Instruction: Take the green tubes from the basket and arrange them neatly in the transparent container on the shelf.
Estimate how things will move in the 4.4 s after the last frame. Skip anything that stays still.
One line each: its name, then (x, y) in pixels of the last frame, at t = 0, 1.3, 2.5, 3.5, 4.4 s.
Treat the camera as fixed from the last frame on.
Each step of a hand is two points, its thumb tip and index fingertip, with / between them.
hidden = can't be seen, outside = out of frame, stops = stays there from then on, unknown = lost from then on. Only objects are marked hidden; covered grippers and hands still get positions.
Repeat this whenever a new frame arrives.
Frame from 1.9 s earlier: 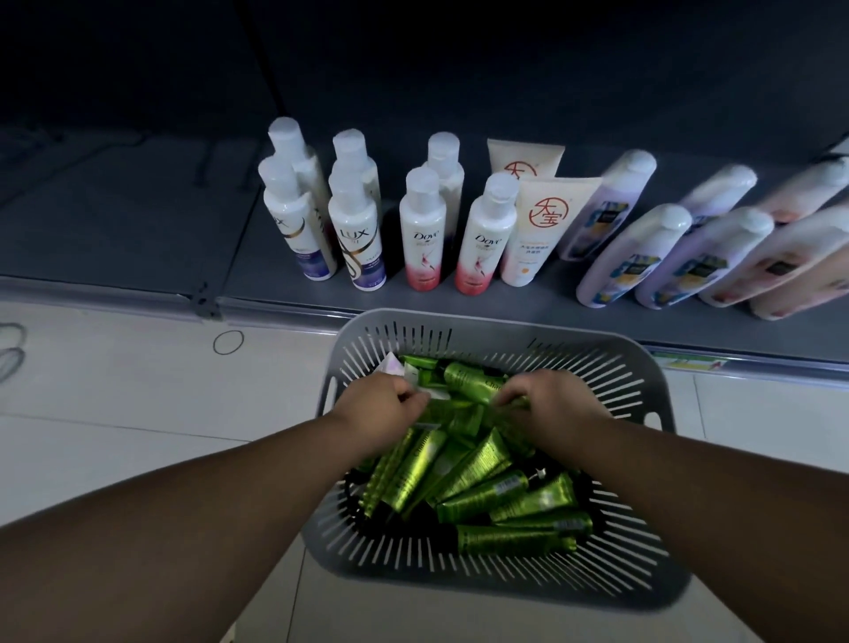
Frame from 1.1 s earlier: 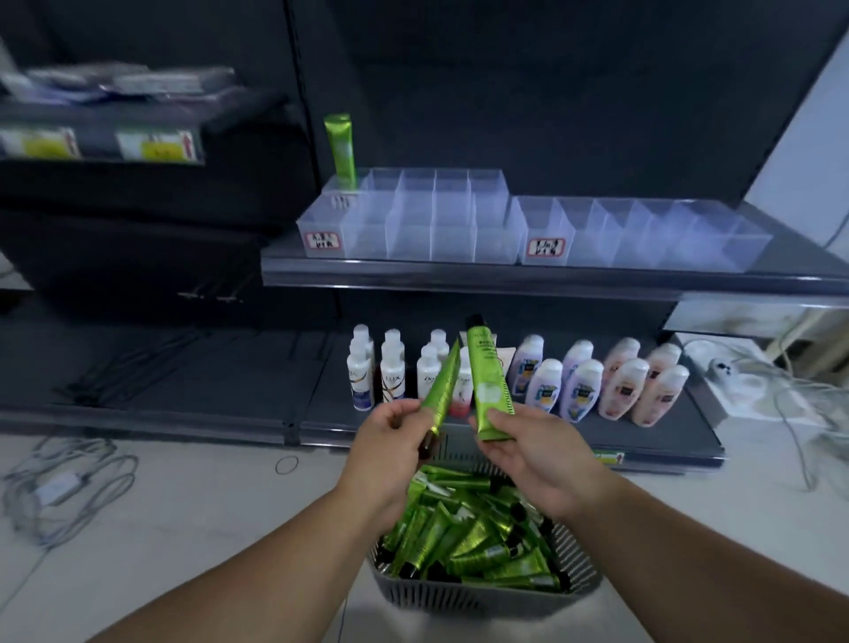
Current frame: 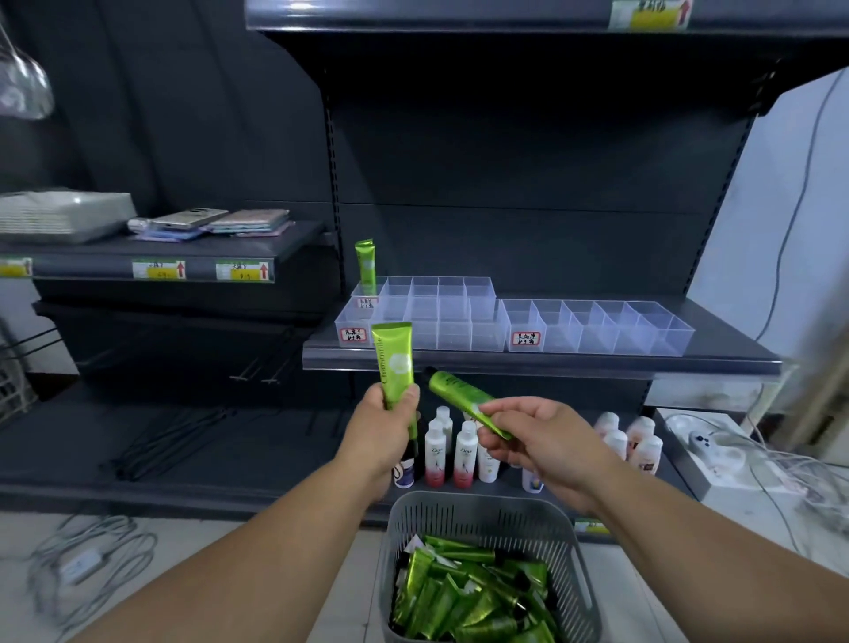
green tube with black cap: (395, 371) (401, 317) (358, 267) stops
green tube with black cap: (468, 402) (447, 295) (375, 260) (371, 267) (374, 268)
left hand: (416, 381)/(415, 386) (407, 313)/(417, 325) (365, 269)/(364, 263) (364, 274)/(362, 265) (365, 276)/(360, 260)
right hand: (493, 420)/(477, 415) (450, 290)/(453, 296) (376, 250)/(376, 255) (372, 253)/(368, 235) (372, 264)/(375, 257)

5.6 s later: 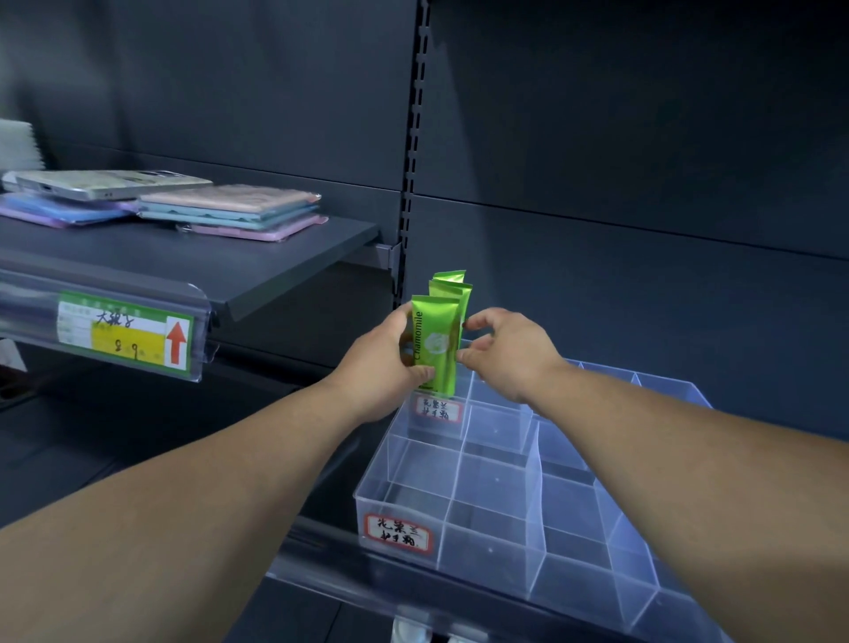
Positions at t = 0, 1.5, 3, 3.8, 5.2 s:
green tube with black cap: hidden hidden outside outside (389, 357)
green tube with black cap: hidden hidden hidden outside (547, 343)
left hand: (438, 373)/(428, 305) (414, 369)/(387, 321) outside outside (408, 361)/(407, 355)
right hand: (457, 349)/(461, 326) (517, 365)/(515, 347) outside outside (559, 337)/(568, 323)

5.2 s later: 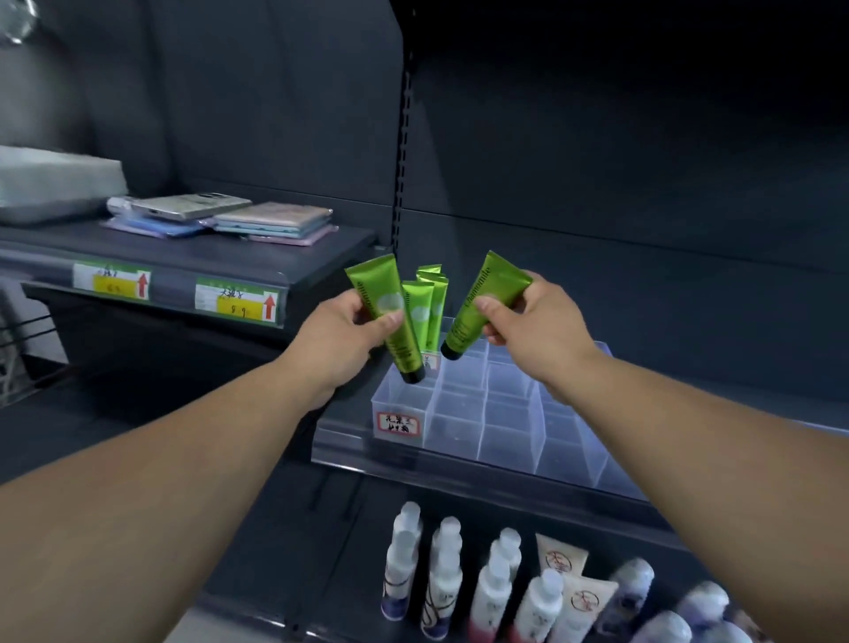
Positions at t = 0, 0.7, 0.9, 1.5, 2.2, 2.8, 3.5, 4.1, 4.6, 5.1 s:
green tube with black cap: (389, 318) (398, 354) (398, 355) (398, 353) (391, 358) (393, 382) stops
green tube with black cap: (483, 305) (419, 339) (419, 339) (451, 311) (415, 355) (417, 378) stops
left hand: (402, 312)/(401, 309) (408, 353)/(412, 341) (407, 358)/(410, 342) (398, 319)/(396, 312) (384, 333)/(395, 333) (375, 341)/(362, 324) outside unknown
right hand: (480, 296)/(485, 288) (413, 330)/(418, 323) (413, 327)/(418, 323) (466, 280)/(474, 281) (415, 325)/(413, 322) (449, 342)/(450, 327) outside outside outside outside

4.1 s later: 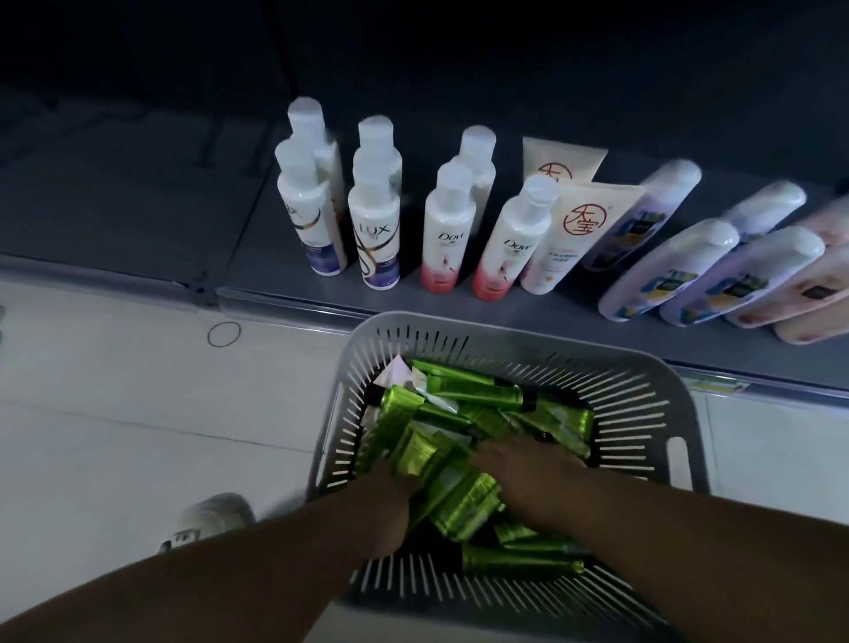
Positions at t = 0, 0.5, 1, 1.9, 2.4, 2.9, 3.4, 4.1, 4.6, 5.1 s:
green tube with black cap: hidden (419, 453) (436, 363) hidden hidden hidden hidden hidden hidden hidden
green tube with black cap: hidden hidden (513, 398) outside hidden outside outside outside outside outside
right hand: (510, 485)/(466, 452) (519, 485)/(496, 471) (557, 414)/(555, 407) unknown

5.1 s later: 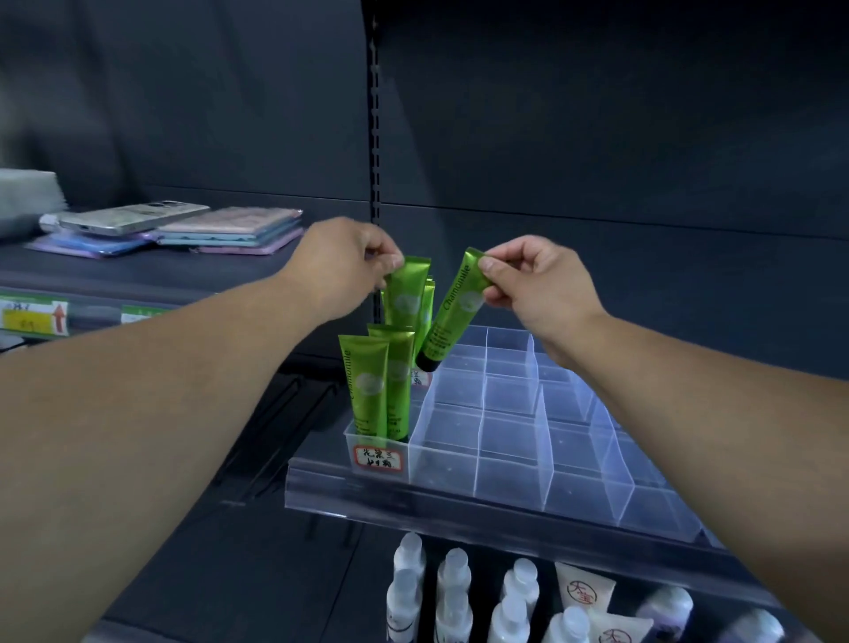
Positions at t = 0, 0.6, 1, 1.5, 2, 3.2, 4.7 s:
green tube with black cap: (405, 298) (389, 323) stops
green tube with black cap: (454, 309) (418, 350) (420, 351) (417, 339) stops
left hand: (398, 253)/(401, 262) (390, 306)/(392, 312) (378, 286)/(386, 302) (506, 424)/(496, 393) outside outside outside
right hand: (482, 263)/(484, 262) (422, 311)/(414, 307) (432, 321)/(428, 301) (504, 448)/(497, 419) outside outside outside

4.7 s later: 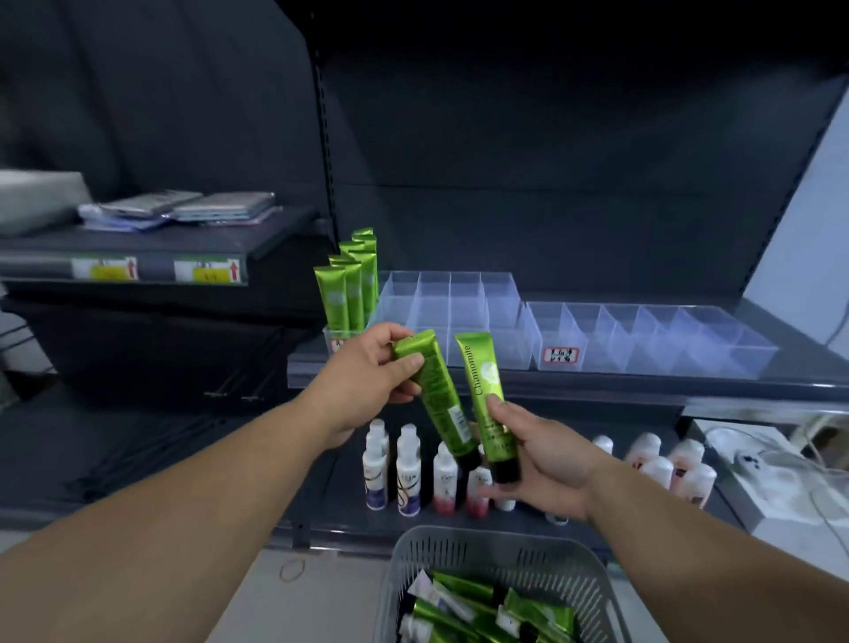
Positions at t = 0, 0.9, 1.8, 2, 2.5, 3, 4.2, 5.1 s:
green tube with black cap: (439, 398) (393, 278) (377, 308) stops
green tube with black cap: (488, 404) (454, 277) (396, 296) stops
green tube with black cap: hidden hidden hidden hidden hidden hidden (486, 622) (508, 607)
left hand: (418, 359)/(423, 349) (362, 248)/(365, 232) (378, 286)/(386, 269) (380, 287)/(388, 268) (394, 290)/(392, 256) (459, 425)/(450, 386) (422, 616)/(433, 584) (449, 575)/(446, 554)
right hand: (481, 402)/(457, 414) (440, 285)/(435, 284) (390, 299)/(392, 293) (388, 298)/(389, 291) (410, 302)/(415, 287) (466, 427)/(466, 403) (497, 639)/(477, 602) (499, 581)/(494, 581)

